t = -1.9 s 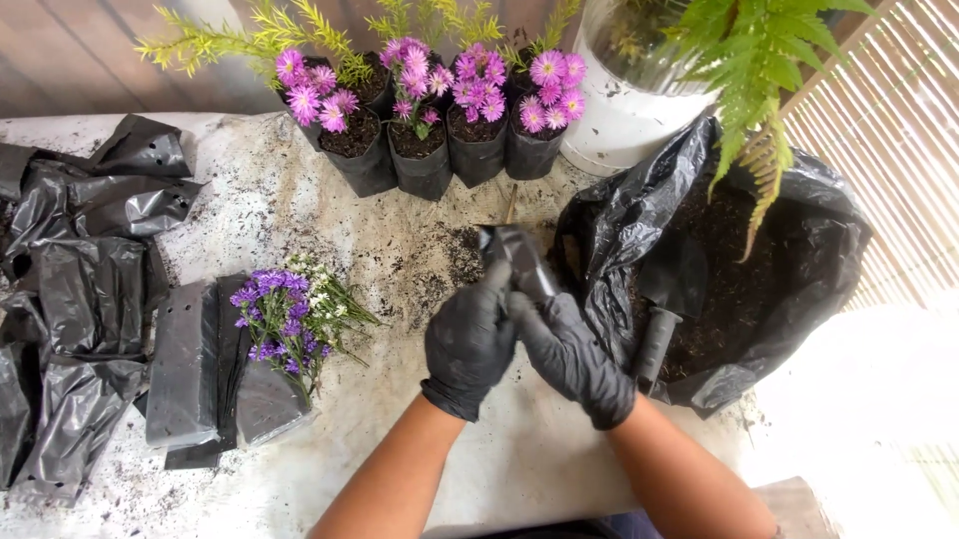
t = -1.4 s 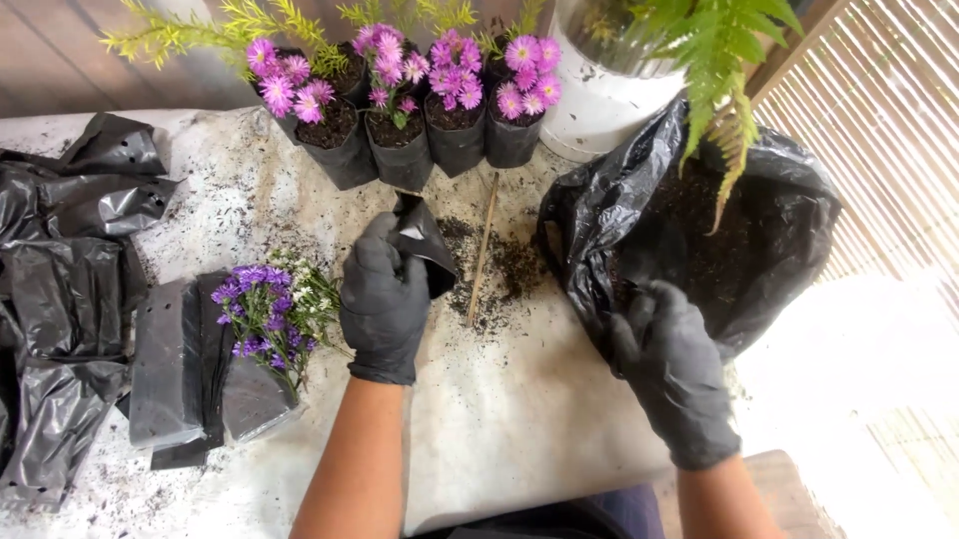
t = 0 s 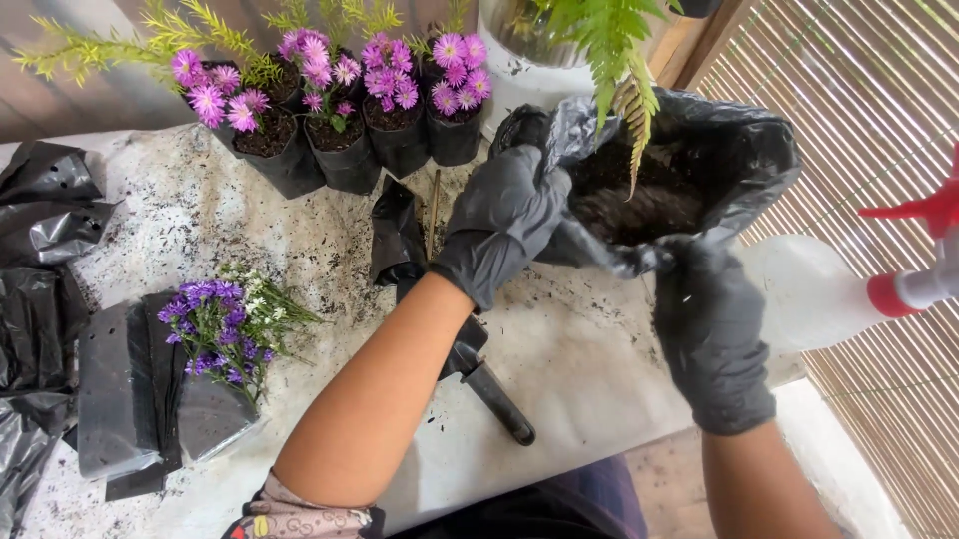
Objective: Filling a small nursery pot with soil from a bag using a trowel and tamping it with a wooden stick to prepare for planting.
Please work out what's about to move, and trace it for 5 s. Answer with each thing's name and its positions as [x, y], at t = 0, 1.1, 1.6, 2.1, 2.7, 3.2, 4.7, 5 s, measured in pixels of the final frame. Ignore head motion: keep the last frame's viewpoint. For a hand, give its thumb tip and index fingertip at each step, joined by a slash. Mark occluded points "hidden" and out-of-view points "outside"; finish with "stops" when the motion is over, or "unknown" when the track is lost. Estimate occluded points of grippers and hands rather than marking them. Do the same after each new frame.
small black plastic nursery pot: [396, 232] [396, 232] [396, 232] [396, 232] [396, 232] [396, 232] [397, 262] [412, 274]
black hand trowel: [470, 364] [470, 364] [470, 364] [470, 364] [470, 364] [470, 364] [674, 358] [636, 329]
black plastic bag of soil: [647, 183] [614, 204] [618, 203] [579, 231] [608, 223] [601, 230] [601, 221] [601, 221]
left hand: [549, 229]/[521, 218] [537, 161]/[517, 149] [526, 158]/[513, 144] [518, 187]/[511, 175] [468, 234]/[516, 158] [495, 238]/[518, 158] [361, 243]/[390, 240] [372, 268]/[397, 255]
right hand: [656, 261]/[660, 252] [681, 149]/[729, 105] [663, 158]/[681, 110] [601, 156]/[585, 157] [651, 235]/[663, 152] [591, 194]/[599, 135] [692, 400]/[693, 377] [654, 370]/[655, 352]

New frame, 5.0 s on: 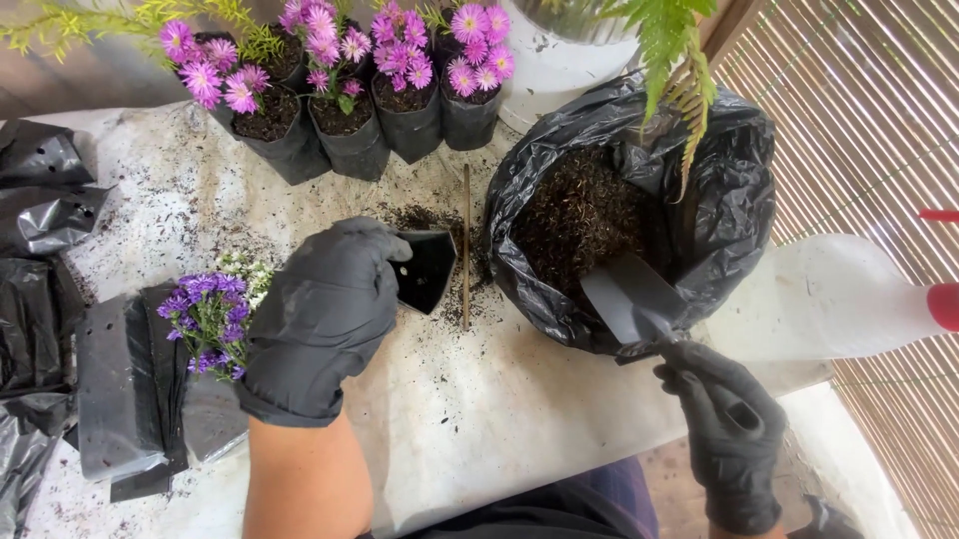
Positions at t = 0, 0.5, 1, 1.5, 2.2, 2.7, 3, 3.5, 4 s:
small black plastic nursery pot: [424, 269] [457, 242] [471, 229] [484, 236] [457, 239] [458, 234] [457, 231] [468, 228] [448, 220]
black hand trowel: [659, 329] [679, 315] [645, 311] [572, 256] [701, 332] [680, 310] [693, 300] [626, 273] [606, 225]
left hand: [383, 265]/[409, 251] [427, 244]/[446, 222] [447, 241]/[458, 214] [453, 244]/[468, 215] [430, 237]/[437, 208] [425, 232]/[446, 199] [429, 229]/[442, 196] [440, 225]/[453, 187] [419, 216]/[428, 179]
right hand: [681, 377]/[683, 359] [705, 365]/[700, 342] [692, 369]/[684, 336] [663, 271]/[605, 255] [722, 374]/[723, 362] [717, 357]/[711, 333] [734, 356]/[727, 334] [690, 318]/[678, 309] [651, 277]/[623, 234]

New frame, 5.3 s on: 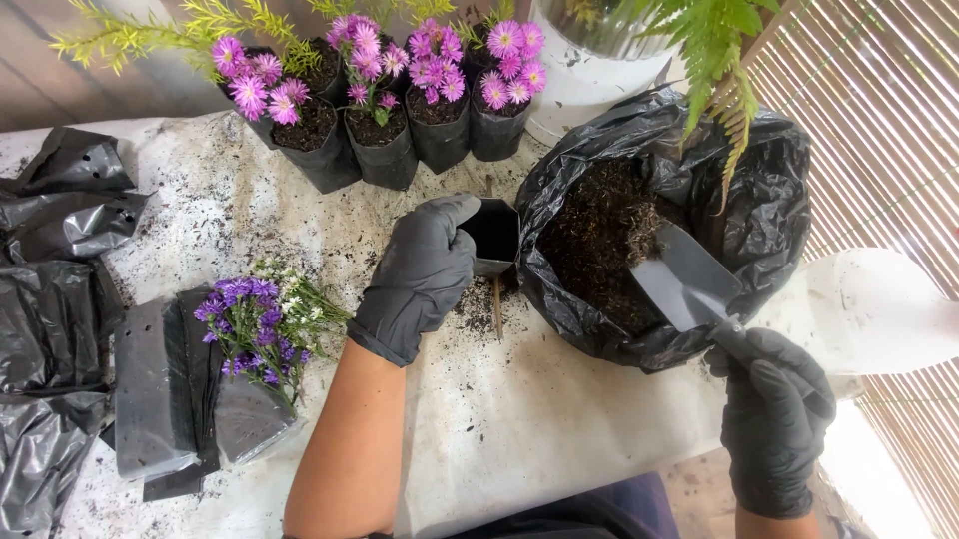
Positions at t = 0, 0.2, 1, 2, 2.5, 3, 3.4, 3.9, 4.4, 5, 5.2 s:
black hand trowel: [710, 310] [694, 305] [711, 259] [693, 304] [698, 299] [572, 252] [732, 292] [702, 328] [688, 315] [693, 299] [642, 268]
left hand: [464, 233]/[479, 197] [474, 236]/[485, 199] [464, 233]/[474, 196] [464, 234]/[471, 195] [469, 236]/[482, 196] [487, 238]/[496, 198] [455, 231]/[461, 193] [451, 234]/[456, 195] [451, 236]/[459, 196] [460, 233]/[468, 194] [468, 233]/[478, 194]
right hand: [755, 363]/[750, 339] [750, 360]/[738, 330] [714, 307]/[722, 265] [737, 352]/[733, 324] [754, 348]/[743, 321] [670, 262]/[632, 238] [774, 331]/[771, 317] [744, 359]/[734, 352] [730, 356]/[721, 335] [751, 341]/[742, 319] [711, 304]/[701, 289]

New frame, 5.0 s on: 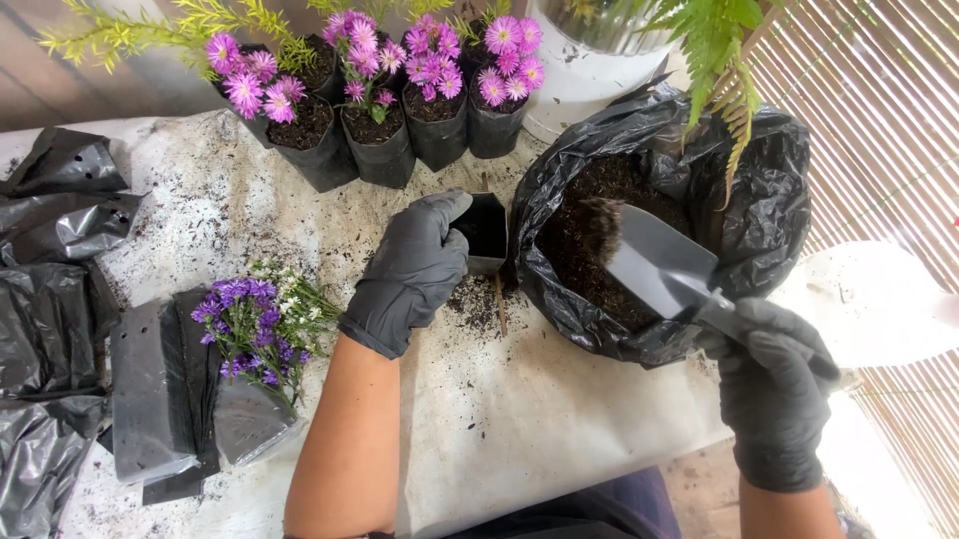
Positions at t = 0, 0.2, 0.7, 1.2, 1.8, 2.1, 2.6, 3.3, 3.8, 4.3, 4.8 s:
small black plastic nursery pot: [479, 234] [488, 232] [478, 231] [473, 233] [473, 234] [474, 234] [481, 227] [466, 225] [460, 226] [455, 228] [481, 225]
black hand trowel: [695, 293] [641, 268] [603, 230] [722, 310] [698, 301] [712, 295] [607, 239] [731, 324] [679, 300] [710, 292] [656, 269]
left hand: [460, 231]/[467, 192] [468, 231]/[478, 191] [458, 229]/[465, 189] [456, 233]/[456, 190] [455, 233]/[460, 190] [455, 232]/[460, 191] [461, 219]/[467, 177] [456, 216]/[439, 160] [439, 229]/[403, 186] [439, 230]/[435, 197] [469, 228]/[460, 186]
right hand: [754, 335]/[745, 313] [715, 298]/[705, 283] [659, 274]/[637, 236] [733, 351]/[738, 329] [743, 345]/[731, 335] [760, 346]/[754, 324] [674, 264]/[666, 251] [777, 354]/[769, 337] [713, 334]/[708, 318] [748, 344]/[744, 318] [724, 289]/[709, 272]

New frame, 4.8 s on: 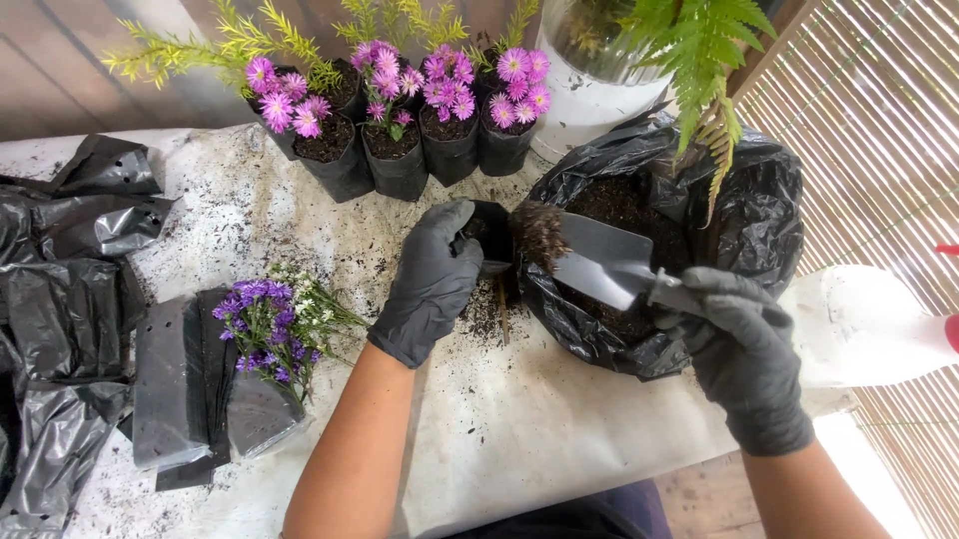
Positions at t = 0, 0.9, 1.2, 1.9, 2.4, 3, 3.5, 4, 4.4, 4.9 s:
small black plastic nursery pot: [487, 238] [459, 242] [456, 246] [449, 254] [440, 255] [435, 258] [427, 265] [430, 274] stops
black hand trowel: [640, 279] [647, 255] [602, 295] stops
thin wooden stick: [501, 281] [501, 281] [501, 281] [497, 300] [515, 296] [469, 236] [443, 252] [441, 271] [452, 268] [454, 267]
left hand: [476, 241]/[469, 201] [425, 235]/[444, 228] [440, 242]/[440, 206] [432, 265]/[437, 244] [435, 269]/[410, 228] [439, 286]/[433, 251] [429, 289]/[421, 235] [415, 302]/[422, 277] [423, 316]/[425, 279] [438, 311]/[430, 289]
right hand: [710, 303]/[696, 286] [634, 316]/[634, 282] [562, 315]/[572, 302] [495, 331]/[497, 315] [523, 312]/[518, 265] [454, 231]/[448, 218] [443, 258]/[433, 247] [449, 273]/[433, 261] [457, 268]/[440, 253] [448, 268]/[439, 255]

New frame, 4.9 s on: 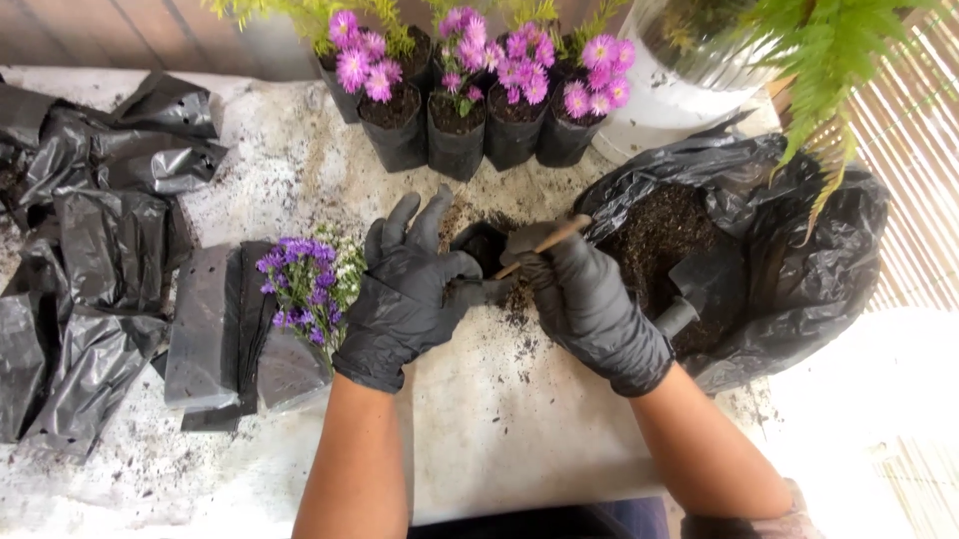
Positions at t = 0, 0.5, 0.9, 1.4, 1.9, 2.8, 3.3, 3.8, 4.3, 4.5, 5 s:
small black plastic nursery pot: [479, 260] [475, 270] [473, 272] [477, 271] [479, 273] [516, 262] [506, 268] [518, 250] [521, 247] [519, 249] [506, 251]
thin wooden stick: [536, 250] [530, 260] [530, 264] [514, 265] [530, 265] [531, 224] [541, 232] [574, 198] [557, 195] [583, 197] [623, 246]
left hand: [482, 297]/[477, 274] [456, 306]/[458, 281] [466, 302]/[470, 278] [474, 310]/[480, 278] [457, 305]/[470, 265] [510, 299]/[505, 267] [508, 271]/[498, 219] [495, 274]/[503, 235] [507, 274]/[513, 238] [507, 260]/[502, 227] [486, 248]/[485, 215]
right hand: [515, 253]/[507, 239] [515, 261]/[505, 227] [518, 268]/[503, 238] [496, 281]/[485, 255] [515, 275]/[495, 266] [521, 224]/[512, 212] [518, 240]/[508, 238] [568, 189]/[555, 191] [553, 183]/[545, 172] [576, 188]/[568, 169] [612, 249]/[618, 243]

